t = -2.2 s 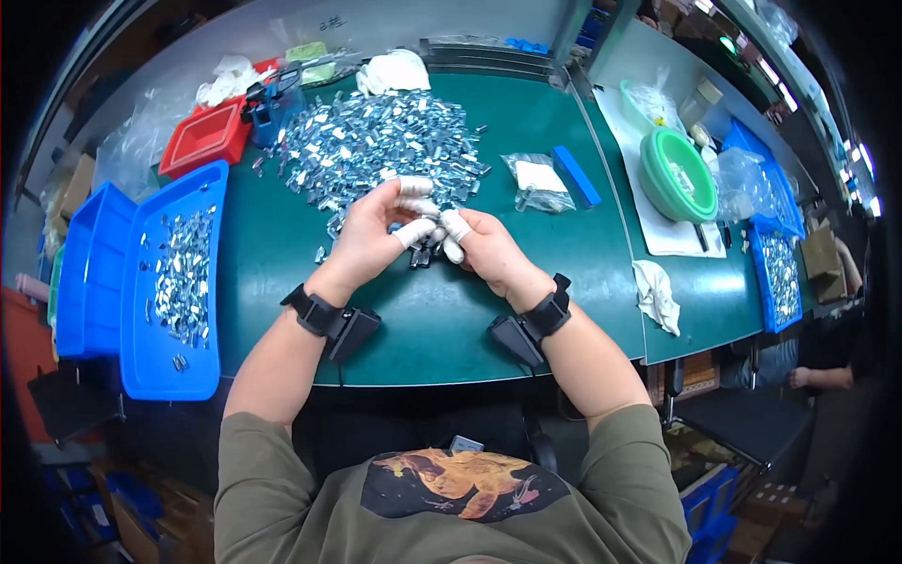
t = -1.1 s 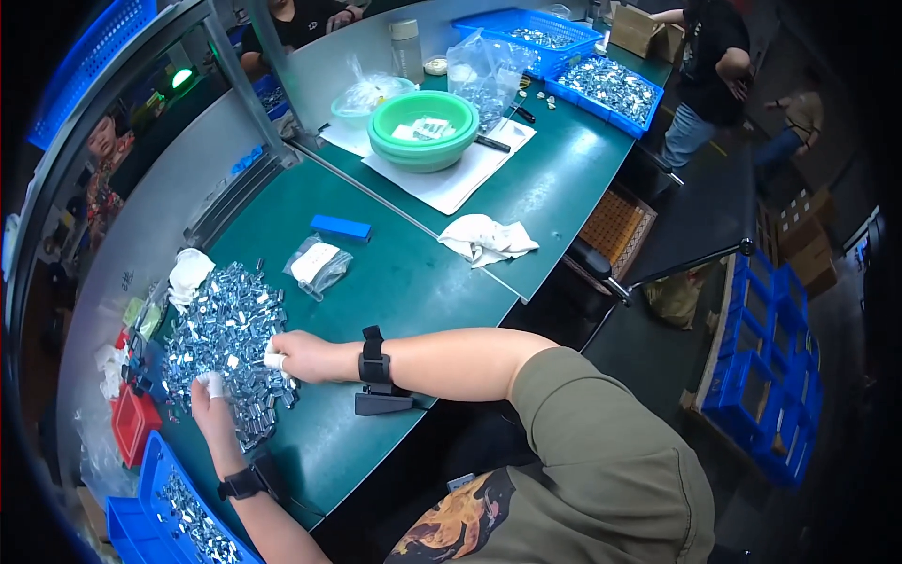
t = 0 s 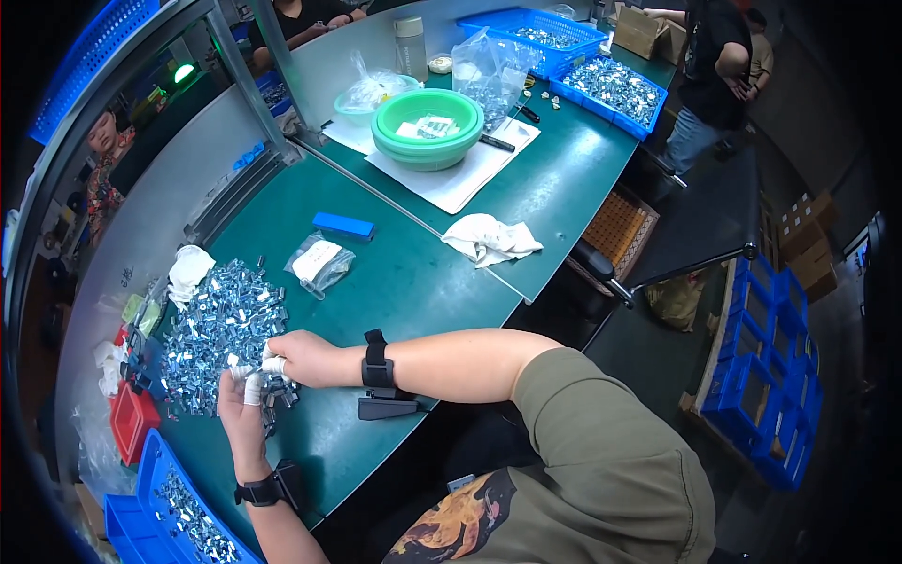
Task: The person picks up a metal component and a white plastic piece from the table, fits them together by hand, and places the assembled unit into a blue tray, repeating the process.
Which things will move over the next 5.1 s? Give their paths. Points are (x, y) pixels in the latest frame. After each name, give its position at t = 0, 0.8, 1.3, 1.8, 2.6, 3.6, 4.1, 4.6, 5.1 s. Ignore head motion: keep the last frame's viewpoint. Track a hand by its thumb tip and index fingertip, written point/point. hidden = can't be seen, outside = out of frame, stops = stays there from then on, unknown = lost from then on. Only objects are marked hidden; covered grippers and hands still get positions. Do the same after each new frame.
small silver metal component: hidden hidden hidden hidden hidden (253, 366) (248, 369) (263, 377) (213, 369)
left hand: (254, 377)/(248, 371) (254, 384)/(245, 373) (173, 510)/(167, 507) (181, 487)/(171, 477) (246, 400)/(237, 393) (250, 372)/(241, 355) (254, 375)/(241, 356) (269, 384)/(251, 362) (230, 375)/(220, 365)
right hand: (268, 362)/(276, 363) (261, 366)/(278, 384) (260, 368)/(271, 377) (264, 364)/(275, 373) (267, 365)/(278, 374) (280, 360)/(283, 363) (280, 363)/(287, 369) (277, 364)/(283, 383) (275, 361)/(281, 376)

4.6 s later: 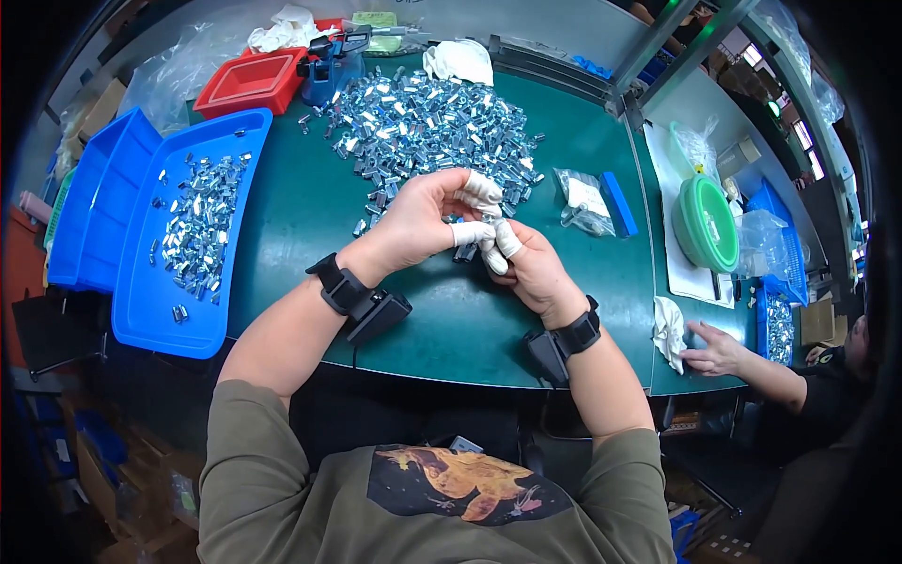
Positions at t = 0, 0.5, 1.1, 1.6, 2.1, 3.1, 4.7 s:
thin metal pin tool: (499, 221) (487, 217) (468, 206) (462, 199) (464, 206) hidden (494, 194)
small silver metal component: (490, 220) (451, 155) hidden hidden hidden hidden hidden
small silver metal component: hidden hidden (436, 217) (458, 189) (460, 205) (496, 235) hidden
left hand: (490, 231)/(496, 197) (462, 179)/(460, 160) (428, 226)/(432, 213) (454, 187)/(453, 176) (458, 205)/(458, 192) (489, 242)/(493, 227) (469, 172)/(469, 167)
right hand: (499, 222)/(481, 239) (500, 218)/(483, 232) (477, 214)/(468, 219) (471, 212)/(467, 213) (474, 215)/(470, 215) (505, 223)/(492, 237) (505, 207)/(495, 206)

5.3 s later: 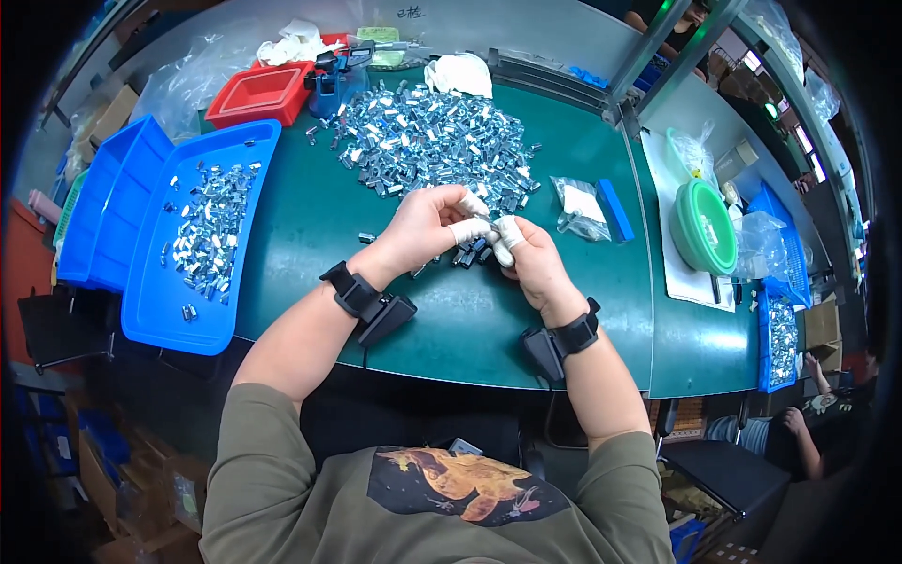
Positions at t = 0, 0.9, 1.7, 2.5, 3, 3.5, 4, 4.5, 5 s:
thin metal pin tool: (492, 223) (492, 210) hidden (461, 213) hidden hidden hidden hidden (474, 207)
small silver metal component: hidden hidden (445, 205) (453, 208) (463, 212) (466, 214) (456, 218) hidden hidden
left hand: (481, 227)/(480, 216) (406, 162)/(401, 159) (442, 203)/(438, 196) (451, 209)/(452, 200) (457, 221)/(458, 207) (458, 218)/(459, 205) (449, 222)/(452, 208) (367, 205)/(367, 192) (264, 202)/(263, 186)
right hand: (500, 224)/(488, 231) (501, 215)/(489, 220) (477, 214)/(473, 219) (476, 216)/(475, 219) (488, 209)/(480, 217) (484, 211)/(473, 229) (476, 206)/(466, 233) (466, 212)/(457, 228) (484, 210)/(474, 228)

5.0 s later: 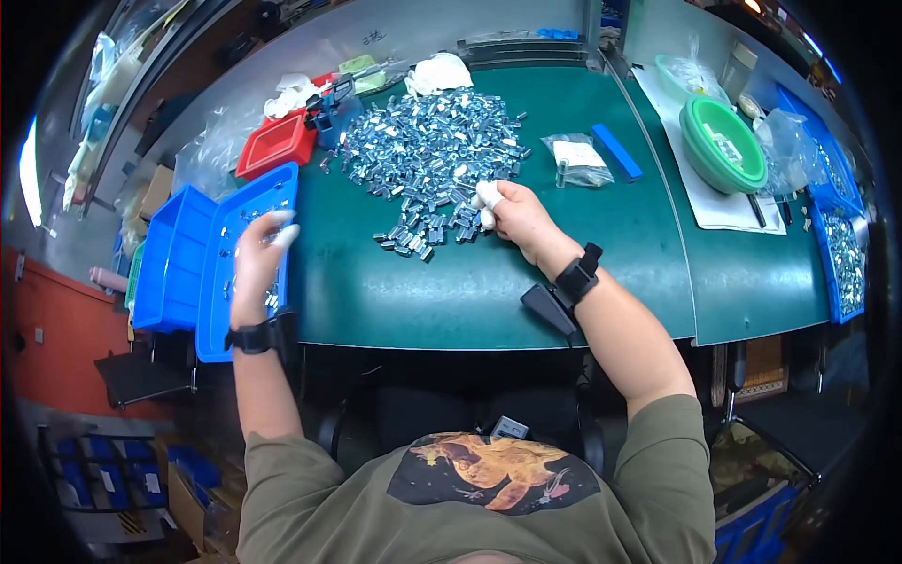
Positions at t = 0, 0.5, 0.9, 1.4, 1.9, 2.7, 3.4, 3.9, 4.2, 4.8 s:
thin metal pin tool: (469, 188) (461, 186) (455, 185) hidden hidden hidden (487, 205) (480, 196) (473, 208) (480, 207)
small silver metal component: hidden hidden (435, 172) (451, 191) (449, 199) (477, 209) (423, 154) hidden hidden hidden
small silver metal component: hidden hidden hidden hidden hidden hidden hidden (444, 205) (456, 206) (469, 205)
left hand: (293, 228)/(290, 216) (405, 203)/(401, 203) (424, 165)/(432, 161) (443, 188)/(442, 181) (442, 196)/(439, 186) (475, 217)/(473, 204) (427, 165)/(420, 156) (446, 222)/(437, 210) (454, 214)/(447, 203) (466, 219)/(461, 207)
right hand: (479, 187)/(475, 206) (457, 196)/(458, 209) (465, 190)/(469, 200) (470, 196)/(474, 206) (467, 191)/(467, 218) (488, 198)/(482, 226) (491, 200)/(488, 223) (490, 204)/(480, 208) (484, 215)/(482, 215) (489, 210)/(486, 215)

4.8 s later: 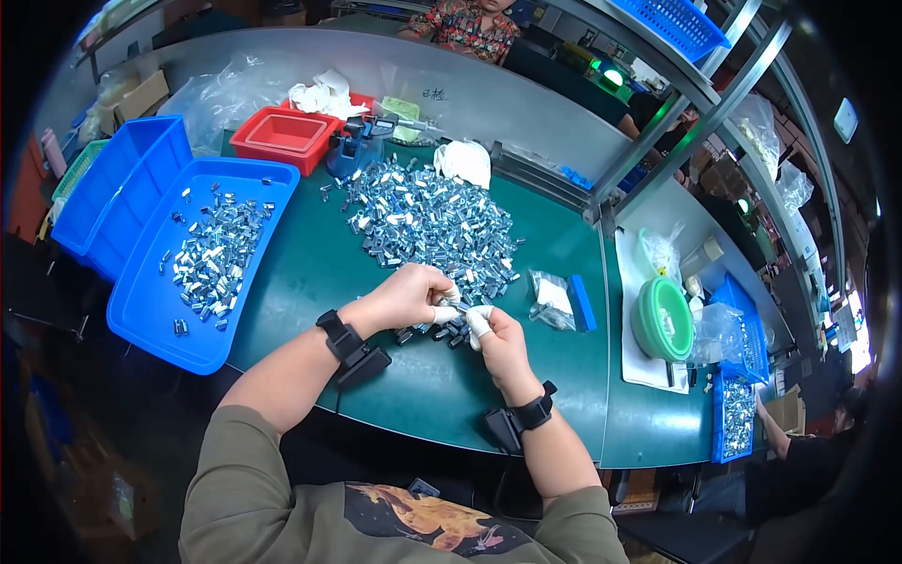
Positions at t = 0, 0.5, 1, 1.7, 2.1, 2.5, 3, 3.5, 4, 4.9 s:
thin metal pin tool: (462, 310) (465, 307) (469, 312) (464, 309) (461, 307) (458, 306) (457, 302) (448, 308) (453, 306) (475, 294)
small silver metal component: (455, 306) (458, 302) (462, 306) (464, 310) (463, 316) (442, 280) hidden hidden hidden hidden
left hand: (448, 317)/(447, 304) (453, 311)/(458, 304) (457, 313)/(457, 303) (465, 321)/(469, 307) (465, 328)/(467, 312) (441, 287)/(442, 272) (301, 229)/(295, 210) (378, 188)/(352, 174) (406, 234)/(387, 203) (408, 315)/(410, 261)
right hand: (469, 317)/(463, 319) (471, 315)/(469, 310) (476, 313)/(466, 316) (476, 312)/(461, 322) (476, 309)/(459, 315) (467, 311)/(457, 327) (462, 309)/(453, 325) (455, 315)/(444, 330) (458, 310)/(447, 325) (481, 296)/(468, 310)

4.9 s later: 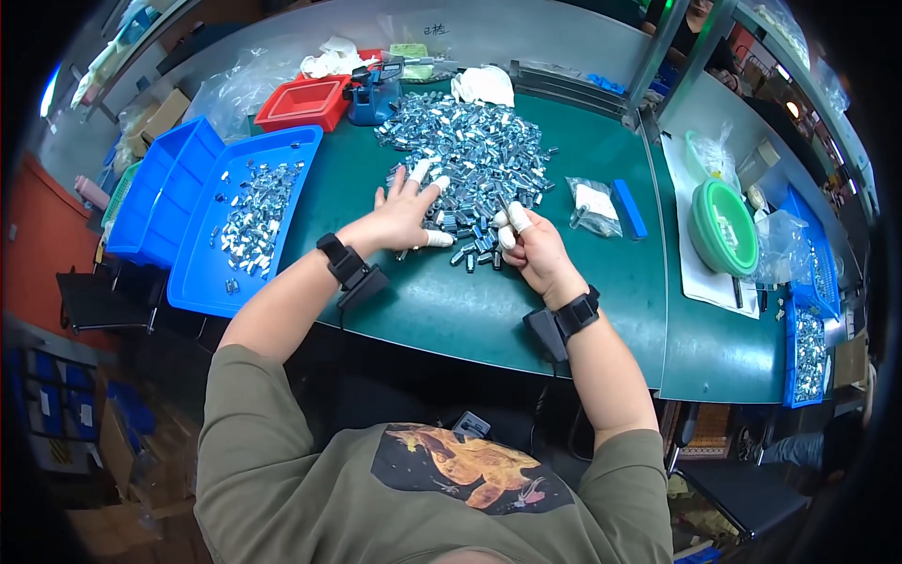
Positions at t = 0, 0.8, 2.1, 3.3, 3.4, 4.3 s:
thin metal pin tool: (505, 204) (496, 205) hidden (485, 214) stops
small silver metal component: hidden (486, 203) (502, 245) hidden hidden hidden
left hand: (445, 237)/(440, 185) (482, 211)/(484, 200) (501, 253)/(493, 237) (466, 218)/(469, 206) (467, 218)/(470, 206) (478, 224)/(483, 210)
right hand: (512, 206)/(500, 221) (505, 218)/(502, 215) (501, 227)/(486, 236) (499, 225)/(495, 225) (496, 227)/(496, 227) (496, 222)/(487, 240)

